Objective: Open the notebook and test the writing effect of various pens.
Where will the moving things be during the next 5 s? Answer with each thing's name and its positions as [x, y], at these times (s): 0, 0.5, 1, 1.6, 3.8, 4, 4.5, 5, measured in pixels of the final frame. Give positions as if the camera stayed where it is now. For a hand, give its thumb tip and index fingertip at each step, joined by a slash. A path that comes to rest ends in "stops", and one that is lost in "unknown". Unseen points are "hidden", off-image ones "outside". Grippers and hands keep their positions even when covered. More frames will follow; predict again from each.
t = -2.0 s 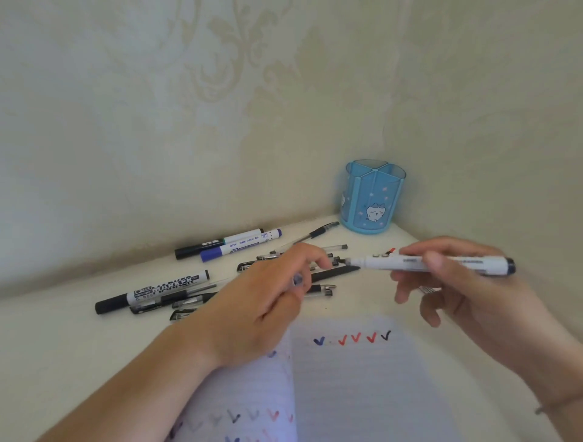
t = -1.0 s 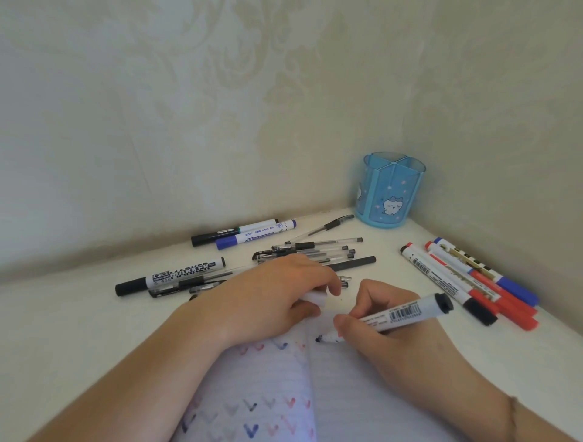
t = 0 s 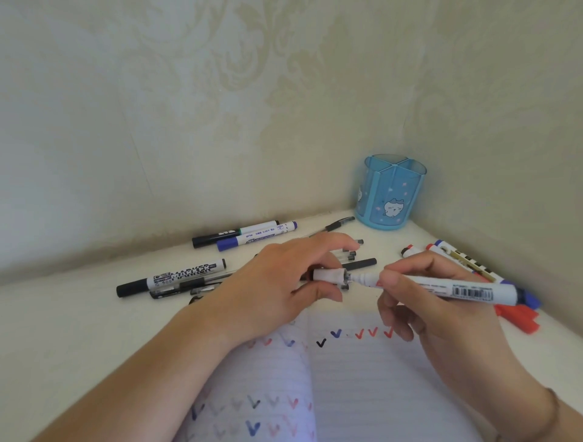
white marker with white cap and barcode: [433, 287] [411, 296] [414, 302] [467, 233] [434, 250] stops
white marker with blue cap and blue print: [258, 235] [258, 235] [258, 235] [257, 233] [439, 325] [432, 302] [454, 320] [416, 313]
left hand: [345, 286]/[361, 241] [355, 288]/[377, 251] [361, 289]/[385, 243] [238, 235]/[236, 222] [403, 333]/[397, 346] [386, 304]/[374, 305] [403, 331]/[393, 309] [322, 296]/[339, 288]
right hand: [391, 281]/[382, 279] [392, 274]/[371, 296] [369, 281]/[377, 304] [464, 254]/[475, 247] unknown

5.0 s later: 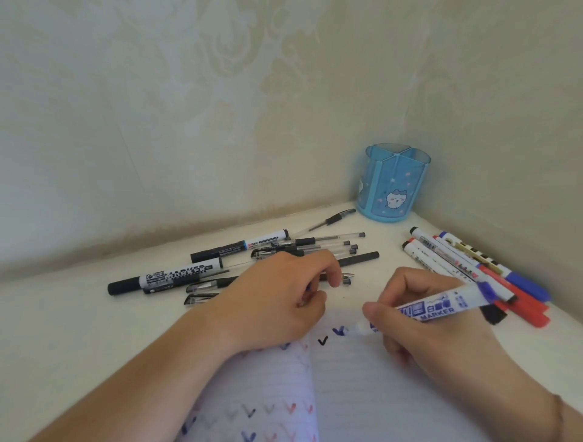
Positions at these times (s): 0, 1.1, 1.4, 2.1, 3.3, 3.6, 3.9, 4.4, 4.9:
white marker with blue cap and blue print: [424, 310] [443, 283] [425, 290] [435, 292] [471, 250] [458, 246] [472, 268] stops
black and white marker with teal band: [240, 246] [240, 246] [240, 246] [240, 246] [240, 246] [240, 238] [237, 237] [404, 264] [429, 283]
left hand: [323, 292]/[341, 284] [317, 279]/[353, 244] [334, 284]/[352, 195] [370, 285]/[338, 305] [271, 237]/[266, 219] [221, 223]/[228, 212] [237, 232]/[236, 233] [361, 276]/[366, 270] [376, 302]/[359, 305]
right hand: [358, 303]/[380, 316] [399, 279]/[397, 275] [402, 276]/[382, 280] [435, 275]/[402, 292] [471, 253]/[479, 261] [464, 252]/[474, 254] [458, 240]/[459, 244] [375, 294]/[403, 286] [402, 280]/[424, 303]

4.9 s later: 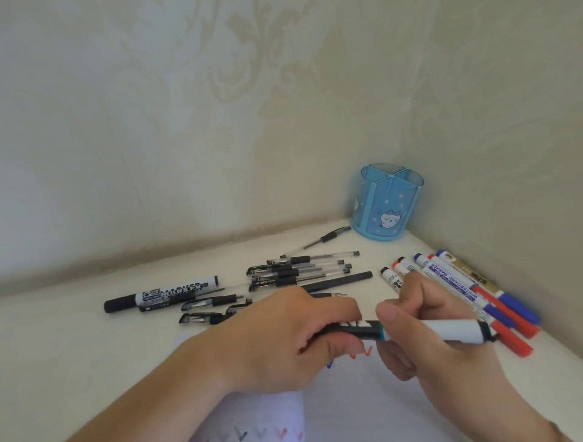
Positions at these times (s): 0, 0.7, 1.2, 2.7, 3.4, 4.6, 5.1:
black and white marker with teal band: [405, 331] [415, 332] [405, 333] [416, 323] [444, 249] hidden hidden
left hand: [365, 330]/[349, 331] [325, 285]/[342, 263] [331, 309]/[344, 280] [337, 290]/[341, 296] [375, 270]/[355, 250] outside outside
right hand: [386, 316]/[409, 334] [350, 328]/[365, 340] [346, 330]/[372, 351] [370, 297]/[387, 320] [397, 259]/[387, 273] outside unknown

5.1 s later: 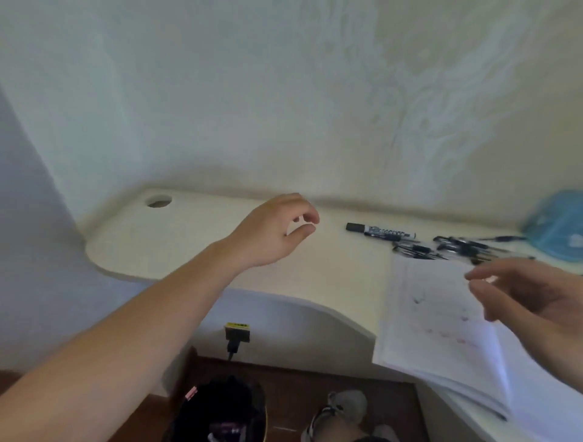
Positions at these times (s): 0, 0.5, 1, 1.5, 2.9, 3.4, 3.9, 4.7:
white marker with black cap and bold lettering: [381, 232] [371, 229] outside outside outside outside outside [444, 246]
left hand: [311, 223]/[316, 222] [365, 223]/[364, 224] outside/[567, 279] [490, 252]/[535, 237] [522, 280]/[532, 267] [543, 271]/[542, 270] [547, 286]/[547, 282] [240, 219]/[245, 221]
right hand: [470, 289]/[466, 284] [541, 297]/[542, 292] outside outside outside/[581, 280] outside [532, 279]/[531, 280] [489, 186]/[471, 217]

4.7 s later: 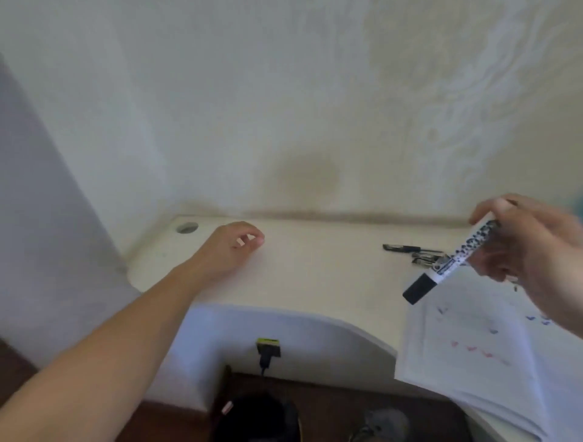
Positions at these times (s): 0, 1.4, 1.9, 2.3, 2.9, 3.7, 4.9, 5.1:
clear gel pen with black grip: hidden [538, 275] [552, 279] outside outside outside outside outside
left hand: [260, 239]/[264, 242] [524, 274]/[515, 272] [555, 286]/[532, 286] [554, 255]/[552, 257] [582, 295]/outside [527, 331]/[503, 297] [517, 283]/[540, 287] [525, 276]/[552, 272]
right hand: [493, 198]/[477, 230] [555, 281]/[545, 276] [540, 284]/[541, 283] outside outside [576, 291]/outside [577, 278]/outside outside

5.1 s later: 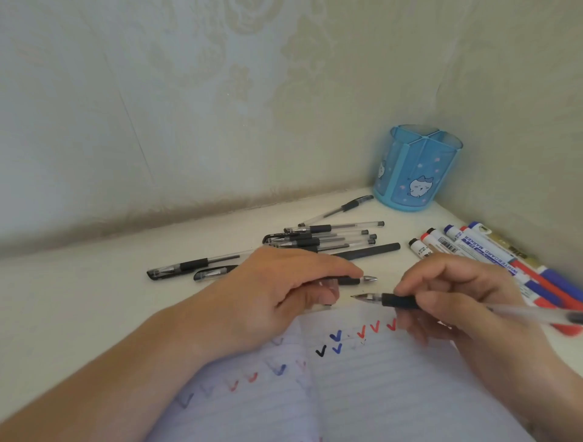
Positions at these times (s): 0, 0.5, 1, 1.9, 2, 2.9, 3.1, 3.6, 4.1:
clear gel pen with black grip: [469, 308] [451, 306] [439, 328] [475, 271] stops
clear gel pen with black grip: [214, 295] [214, 295] [214, 295] [214, 295] [214, 295] [330, 281] [346, 298] [457, 352] [495, 304]
left hand: [328, 280]/[356, 265] [352, 289]/[377, 232] [347, 303]/[390, 252] [299, 285]/[298, 279] [302, 281]/[300, 282] [350, 273]/[333, 276] [364, 299]/[345, 286] [378, 318]/[366, 331] [298, 263]/[341, 249]
right hand: [419, 310]/[403, 306] [411, 325]/[401, 303] [379, 337]/[384, 329] [463, 263]/[483, 261] [458, 254]/[471, 252] [375, 341]/[359, 271] [380, 310]/[374, 292] [396, 349]/[408, 345] [372, 321]/[398, 322]

